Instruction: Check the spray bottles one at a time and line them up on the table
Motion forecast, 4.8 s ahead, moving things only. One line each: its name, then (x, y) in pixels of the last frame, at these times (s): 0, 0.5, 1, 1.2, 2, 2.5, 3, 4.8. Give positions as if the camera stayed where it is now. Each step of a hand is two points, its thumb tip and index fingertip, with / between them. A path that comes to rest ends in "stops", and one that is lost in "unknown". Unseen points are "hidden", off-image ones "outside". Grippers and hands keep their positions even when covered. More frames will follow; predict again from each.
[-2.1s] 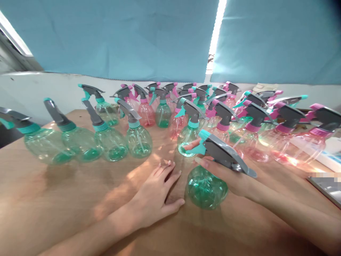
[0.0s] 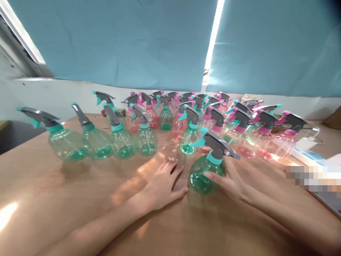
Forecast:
green spray bottle with grey and teal trigger: (208, 168) (195, 164) (171, 143) (169, 141) (168, 137) stops
green spray bottle with grey and teal trigger: (190, 136) (190, 136) (190, 136) (190, 136) (190, 136) (190, 134) (194, 147) hidden
left hand: (187, 189)/(184, 168) (172, 183)/(171, 170) (168, 180)/(166, 179) (169, 181)/(167, 178) (166, 182)/(167, 172) (169, 181)/(175, 166) (176, 183)/(180, 168) (200, 188)/(196, 165)
right hand: (204, 172)/(202, 159) (191, 174)/(196, 154) (165, 148)/(176, 130) (164, 143)/(173, 126) (175, 139)/(177, 130) (191, 116)/(196, 117) (196, 125)/(213, 132) unknown

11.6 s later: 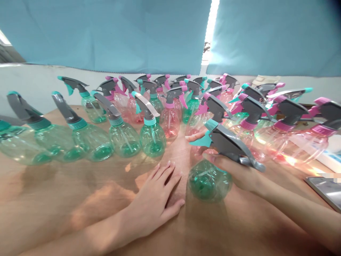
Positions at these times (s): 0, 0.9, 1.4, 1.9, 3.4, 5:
right hand: (203, 154)/(197, 145) (205, 157)/(204, 158) (205, 155)/(200, 150) unknown

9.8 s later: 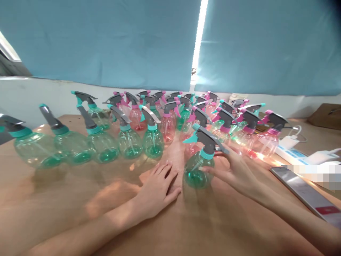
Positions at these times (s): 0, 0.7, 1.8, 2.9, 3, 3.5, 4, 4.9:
green spray bottle with grey and teal trigger: (201, 164) (178, 147) (175, 139) (175, 142) (175, 142) (175, 140) (175, 140) (175, 137)
left hand: (180, 189)/(179, 173) (173, 195)/(174, 180) (173, 194)/(175, 180) (77, 148)/(55, 143) (78, 147)/(58, 143) (92, 150)/(72, 142) (103, 152)/(84, 143) (144, 173)/(146, 165)
right hand: (204, 168)/(205, 147) (178, 146)/(184, 138) (178, 142)/(184, 126) (174, 143)/(182, 133) (173, 142)/(181, 133) (175, 142)/(182, 131) (173, 141)/(183, 131) (195, 138)/(197, 139)

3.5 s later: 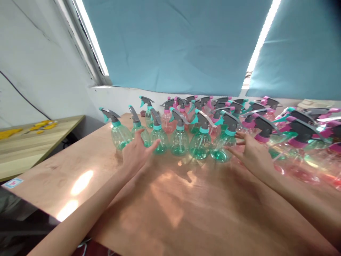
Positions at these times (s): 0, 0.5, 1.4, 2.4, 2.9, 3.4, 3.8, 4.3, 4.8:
pink spray bottle with grey and pink trigger: (254, 146) (254, 146) (254, 146) (277, 184) (293, 200) (294, 176) (278, 170) (281, 168) (283, 169)
left hand: (156, 138)/(142, 130) (161, 141)/(148, 133) (194, 167)/(194, 161) (279, 207)/(257, 159) (305, 228)/(288, 176) (254, 209)/(247, 173) (239, 196)/(237, 176) (238, 194)/(240, 179) (237, 194)/(237, 177)
right hand: (227, 144)/(234, 134) (226, 143)/(235, 134) (256, 143)/(257, 145) (283, 172)/(279, 170) unknown

